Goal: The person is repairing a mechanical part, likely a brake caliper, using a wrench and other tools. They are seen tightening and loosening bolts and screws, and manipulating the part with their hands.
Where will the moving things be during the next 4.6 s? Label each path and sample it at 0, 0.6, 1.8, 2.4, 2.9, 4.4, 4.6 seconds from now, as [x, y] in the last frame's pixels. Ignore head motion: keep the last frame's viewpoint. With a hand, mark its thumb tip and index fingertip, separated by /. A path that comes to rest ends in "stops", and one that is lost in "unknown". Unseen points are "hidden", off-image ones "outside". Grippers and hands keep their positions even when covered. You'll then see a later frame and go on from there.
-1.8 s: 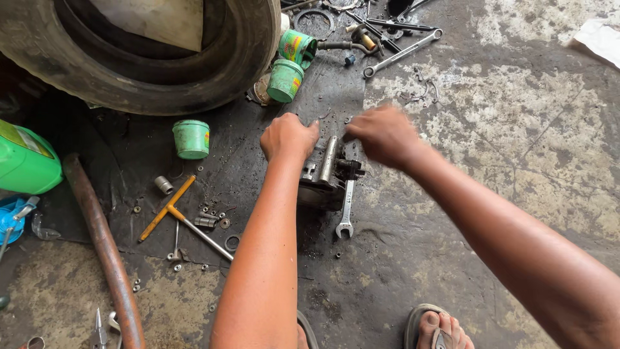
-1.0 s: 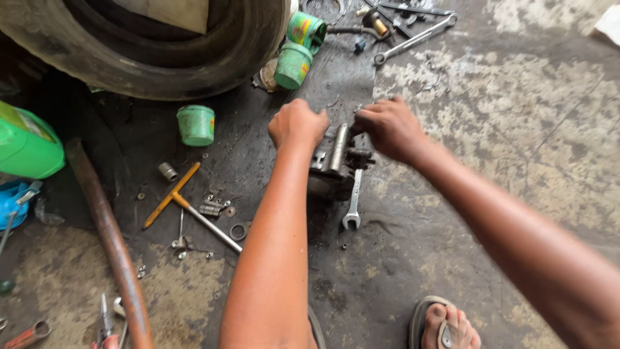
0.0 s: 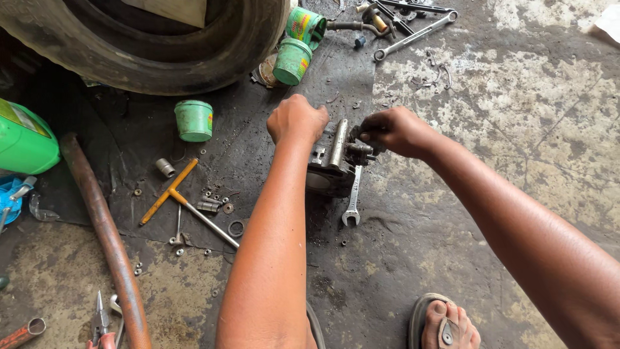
greasy metal engine cylinder head: [329, 160] [329, 159] [327, 160] [332, 161] [344, 160] [331, 161] [330, 162]
small dark metal scraper: [364, 132] [391, 102] [362, 133] [384, 123] [404, 113] [369, 143] [394, 127]
right hand: [365, 138]/[362, 132] [387, 104]/[379, 104] [357, 138]/[353, 134] [378, 117]/[373, 123] [401, 108]/[396, 114] [362, 139]/[361, 137] [386, 120]/[382, 124]

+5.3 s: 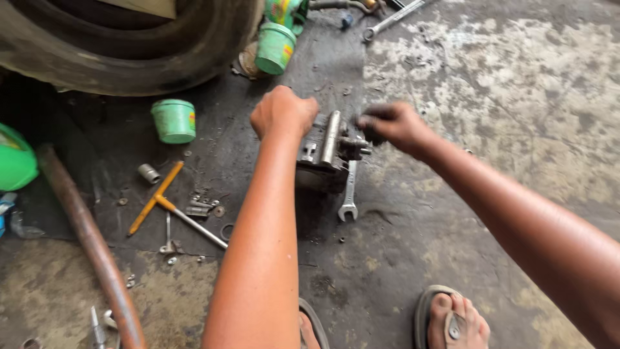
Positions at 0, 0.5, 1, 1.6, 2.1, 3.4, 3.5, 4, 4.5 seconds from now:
small dark metal scraper: [366, 118] [358, 117] [359, 109] [369, 106] [357, 117] [362, 108] [359, 118] stops
right hand: [361, 122]/[359, 122] [353, 118]/[356, 121] [354, 109]/[355, 109] [360, 102]/[358, 110] [357, 114]/[359, 117] [359, 112]/[363, 115] [360, 112]/[361, 116] [358, 119]/[362, 124] [358, 121]/[357, 125]

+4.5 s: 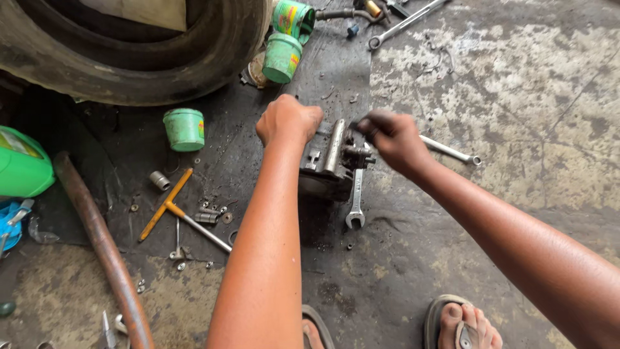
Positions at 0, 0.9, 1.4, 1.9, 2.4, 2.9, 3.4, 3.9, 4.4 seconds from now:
small dark metal scraper: [362, 125] [368, 116] [363, 120] [360, 130] [380, 113] [361, 131] [359, 127] [359, 137] [359, 148]
left hand: [311, 114]/[297, 114] [310, 112]/[295, 113] [311, 113]/[297, 115] [312, 115]/[294, 114] [311, 115]/[296, 114] [312, 114]/[296, 113] [339, 113]/[300, 107] [315, 120]/[295, 134] [332, 135]/[287, 114]
right hand: [359, 127]/[358, 131] [362, 124]/[360, 128] [360, 119]/[357, 121] [361, 128]/[362, 133] [375, 124]/[361, 129] [359, 131]/[356, 129] [355, 128]/[359, 125] [357, 144]/[359, 144] [364, 154]/[368, 153]

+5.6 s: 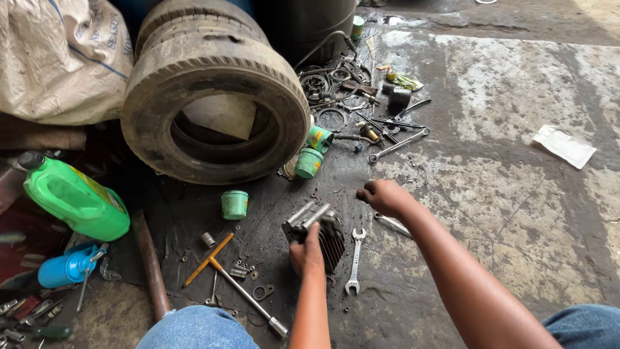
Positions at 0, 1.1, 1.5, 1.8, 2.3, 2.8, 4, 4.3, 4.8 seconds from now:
greasy metal engine cylinder head: [316, 236] [326, 227] [334, 224] [340, 221] [344, 225] [342, 224] [345, 221] stops
small dark metal scraper: [363, 195] [346, 206] [373, 215] [368, 220] [374, 225] [380, 220] [366, 210] [371, 205] [367, 209]
left hand: [317, 224]/[315, 233] [335, 207]/[323, 220] [336, 198]/[334, 216] [338, 205]/[337, 217] [351, 206]/[344, 219] [353, 209]/[346, 219] [342, 202]/[340, 213] stops
right hand: [358, 194]/[368, 198] [354, 201]/[350, 202] [383, 219]/[381, 216] [384, 218]/[375, 216] [380, 224]/[376, 223] [374, 226]/[380, 231] [370, 209]/[373, 210] [382, 203]/[379, 202] [374, 206]/[372, 207]

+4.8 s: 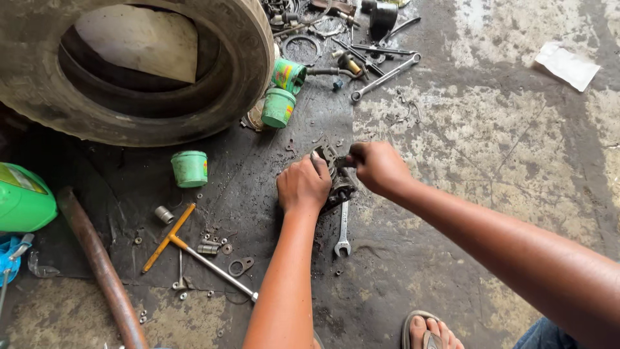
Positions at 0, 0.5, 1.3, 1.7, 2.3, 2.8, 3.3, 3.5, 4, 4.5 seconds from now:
small dark metal scraper: [345, 161] [357, 150] [343, 163] [359, 145] [350, 176] [352, 171] [352, 180] [352, 166] [356, 175] [365, 187]
left hand: [316, 153]/[314, 165] [315, 155]/[312, 166] [312, 155]/[311, 165] [312, 154]/[313, 167] [311, 161]/[310, 169] [312, 164]/[311, 171] [310, 165]/[310, 172] [312, 161]/[313, 171] [325, 164]/[319, 170] [338, 162]/[330, 168]
right hand: [352, 156]/[350, 158] [365, 148]/[364, 152] [351, 162]/[349, 163] [367, 143]/[364, 143] [360, 174]/[353, 178] [366, 166]/[362, 168] [355, 180]/[349, 182] [359, 165]/[358, 171] [369, 170]/[362, 174] [375, 181]/[371, 182]

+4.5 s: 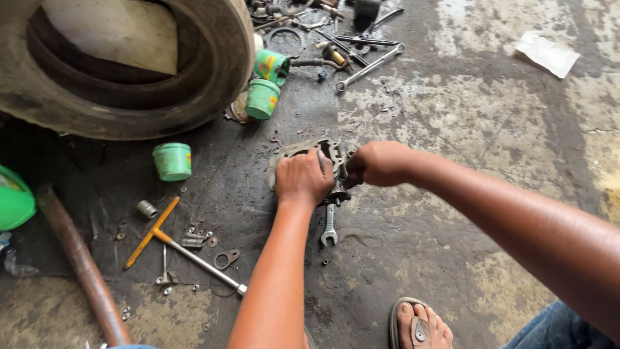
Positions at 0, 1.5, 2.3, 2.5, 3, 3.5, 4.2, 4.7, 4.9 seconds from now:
small dark metal scraper: [350, 179] [345, 180] [334, 167] [335, 173] [335, 167] [329, 168] [338, 173] [340, 178] [342, 167]
left hand: [322, 155]/[315, 162] [318, 155]/[311, 160] [295, 147]/[296, 160] stops
right hand: [359, 173]/[356, 175] [344, 180]/[340, 177] [346, 168]/[346, 165] [345, 173]/[344, 172] [347, 177]/[341, 169] [347, 176]/[340, 170] [351, 176]/[352, 178] [352, 173]/[344, 175] [355, 169]/[354, 169]

